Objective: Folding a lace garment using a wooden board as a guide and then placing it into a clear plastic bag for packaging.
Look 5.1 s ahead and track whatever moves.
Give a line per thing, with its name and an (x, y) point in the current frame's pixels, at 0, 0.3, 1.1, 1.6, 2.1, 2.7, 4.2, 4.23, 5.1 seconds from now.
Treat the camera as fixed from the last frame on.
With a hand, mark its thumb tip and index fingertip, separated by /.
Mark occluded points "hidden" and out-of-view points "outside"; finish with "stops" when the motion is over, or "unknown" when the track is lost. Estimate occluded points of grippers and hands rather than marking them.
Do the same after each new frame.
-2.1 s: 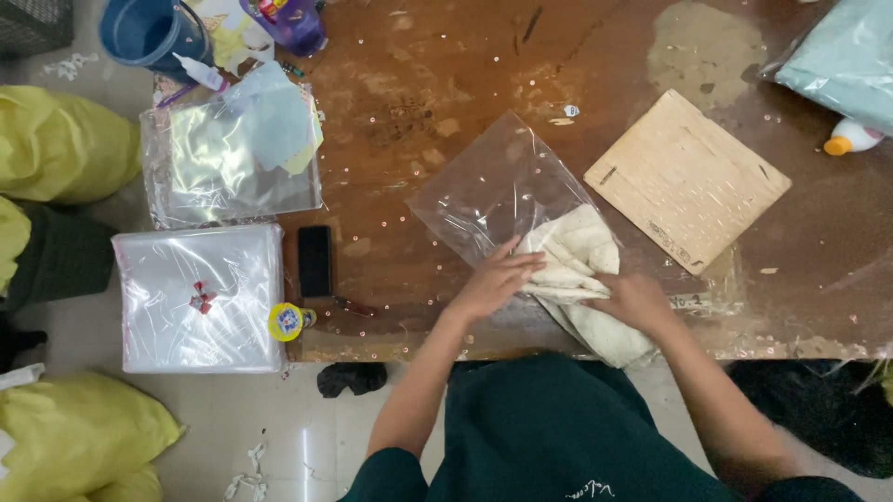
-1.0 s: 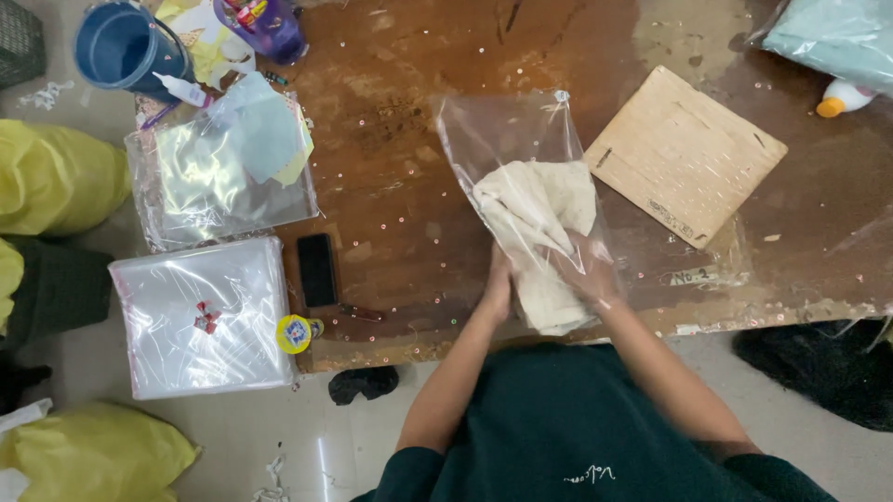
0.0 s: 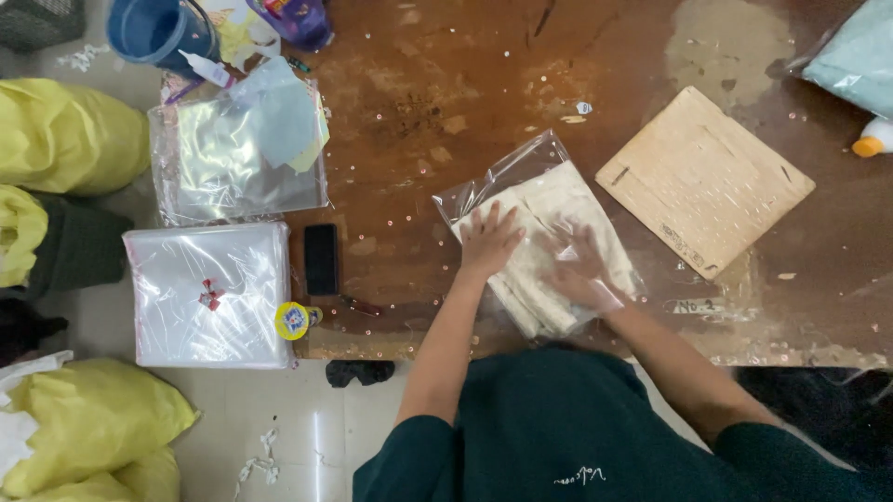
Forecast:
folded cream garment: (546, 244) (552, 256) (541, 258) (541, 229) (528, 213) (538, 265) (522, 232) stops
clear plastic bag: (539, 234) (541, 244) (537, 246) (539, 215) (525, 199) (537, 250) (526, 239) stops
left hand: (524, 234)/(517, 213) (525, 245)/(512, 218) (522, 312)/(506, 299) (606, 299)/(603, 269) (481, 290)/(474, 257) (481, 336)/(476, 335) (475, 317)/(467, 304) (474, 317)/(468, 309) (480, 314)/(487, 320)
right hand: (537, 283)/(540, 246) (516, 344)/(504, 320) (560, 315)/(557, 288) (560, 291)/(545, 295) (595, 270)/(602, 263) (603, 337)/(606, 343) (514, 331)/(505, 323) (505, 335)/(495, 329) (490, 345)/(490, 337)

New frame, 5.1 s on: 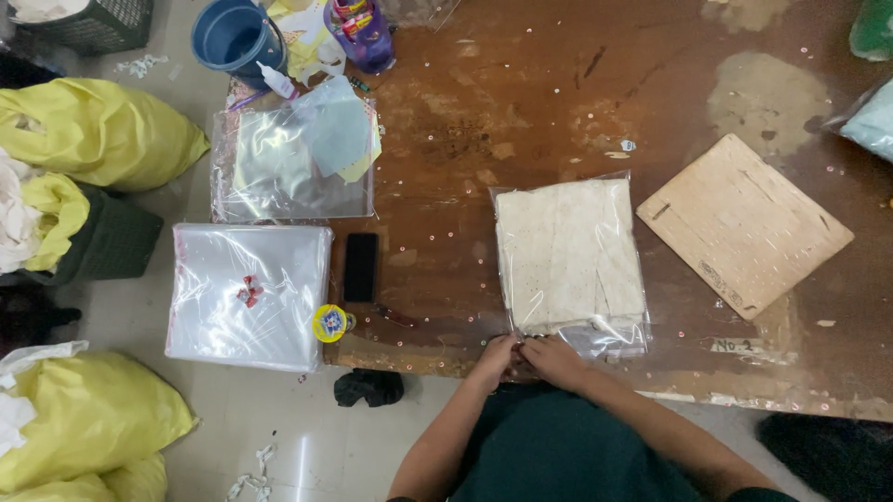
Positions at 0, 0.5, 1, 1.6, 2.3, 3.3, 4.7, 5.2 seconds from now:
left hand: (519, 333)/(523, 341) (516, 336)/(524, 344) (489, 322)/(492, 316) (507, 354)/(507, 353) (501, 313)/(493, 314) (546, 296)/(552, 293) (560, 343)/(564, 321) (658, 421)/(680, 405)
right hand: (526, 365)/(527, 357) (530, 361)/(529, 358) outside (636, 355)/(633, 351) (644, 320)/(643, 320) (564, 350)/(547, 333) (595, 382)/(598, 351) outside

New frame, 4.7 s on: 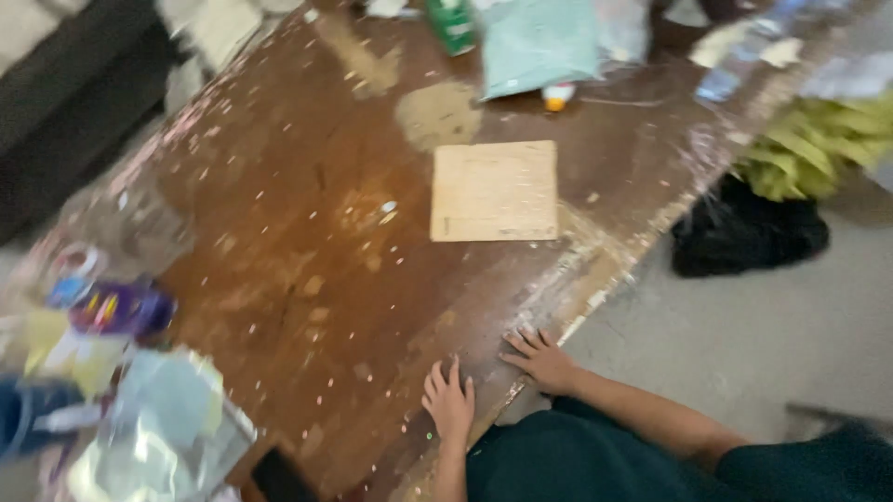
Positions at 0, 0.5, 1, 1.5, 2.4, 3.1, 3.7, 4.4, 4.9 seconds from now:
beige floral lace garment: hidden outside outside (875, 378) outside outside (801, 190) (539, 309) (367, 239)
left hand: (468, 378)/(457, 360) (579, 360)/(579, 334) (793, 263)/(792, 259) outside outside outside (693, 143)/(685, 146) (325, 449)/(337, 455) outside
right hand: (521, 376)/(500, 354) (637, 437)/(645, 418) (802, 302)/(802, 303) outside outside outside outside (720, 161)/(714, 154) unknown

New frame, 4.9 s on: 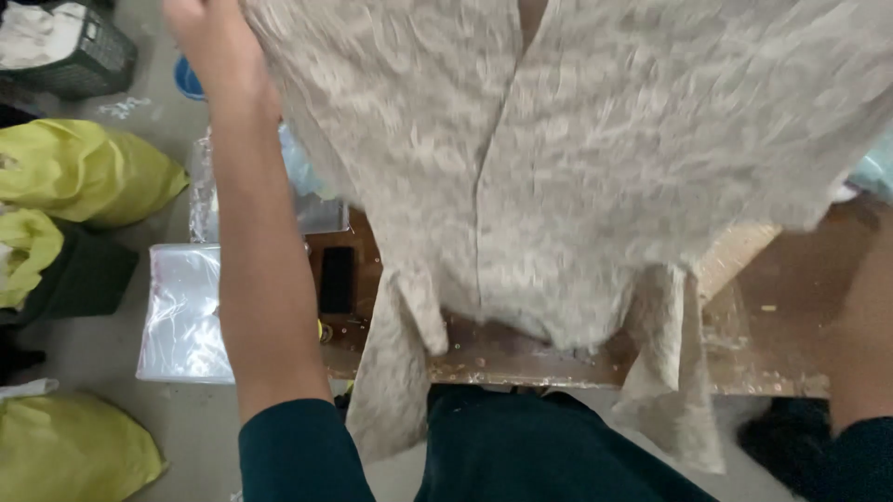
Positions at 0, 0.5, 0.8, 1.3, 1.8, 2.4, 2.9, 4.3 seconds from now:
beige floral lace garment: (537, 160) (579, 62) (550, 184) (549, 197) (539, 237) (545, 244) stops
wooden board: (733, 251) (733, 251) (733, 251) (733, 251) (733, 251) (733, 251) (733, 251) (797, 128)
left hand: outside/(201, 25) (286, 154)/(275, 171) (415, 274)/(419, 281) (419, 277)/(421, 287) (418, 322)/(407, 313) (531, 272)/(530, 248) stops

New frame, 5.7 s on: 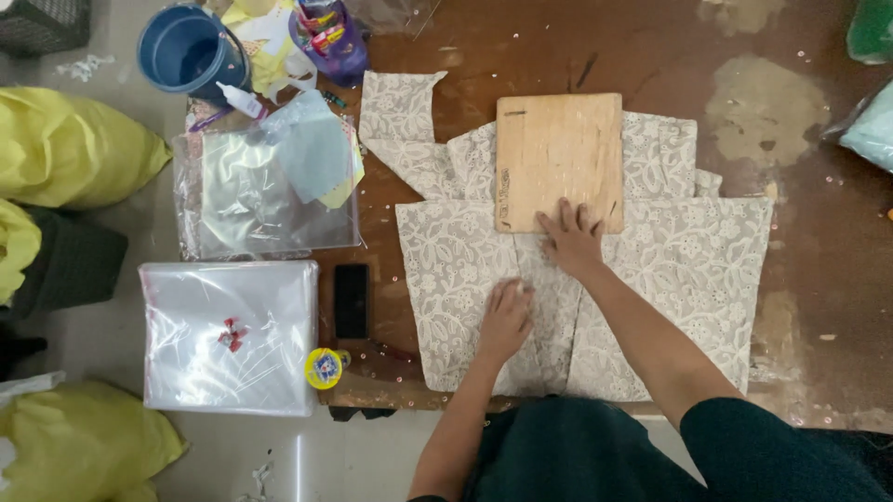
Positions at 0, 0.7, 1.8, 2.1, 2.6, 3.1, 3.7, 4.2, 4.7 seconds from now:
beige floral lace garment: (572, 258) (572, 262) (604, 262) (603, 258) (594, 255) (603, 253) (628, 263) stops
wooden board: (560, 163) (576, 151) stops
left hand: (530, 318)/(532, 295) (447, 354)/(415, 337) (542, 372)/(554, 356) (550, 365)/(559, 353) (462, 339)/(442, 312) (485, 348)/(475, 306) (558, 366)/(549, 321) (536, 405)/(535, 363) (532, 393)/(552, 381)
right hand: (545, 244)/(541, 217) (415, 323)/(418, 314) (545, 277)/(545, 245) (573, 294)/(584, 265) (441, 240)/(444, 222) (435, 191)/(457, 165) (571, 299)/(570, 292) (552, 382)/(564, 362) (580, 385)/(590, 388)

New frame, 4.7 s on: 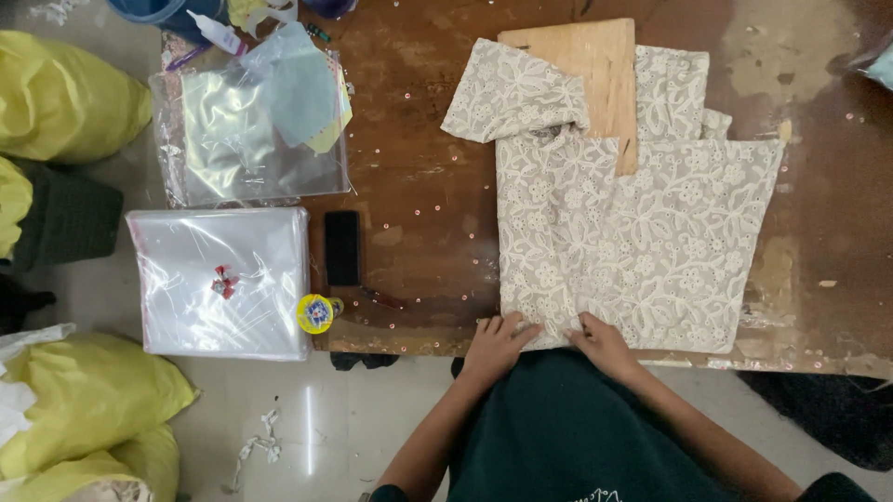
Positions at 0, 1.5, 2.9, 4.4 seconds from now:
beige floral lace garment: (624, 209) (635, 228) (636, 229) (611, 197)
left hand: (518, 338)/(537, 326) (556, 348)/(567, 317) (545, 122)/(525, 108) (559, 307)/(567, 299)
right hand: (566, 330)/(575, 334) (761, 224)/(758, 219) (613, 329)/(614, 301) (582, 223)/(586, 201)

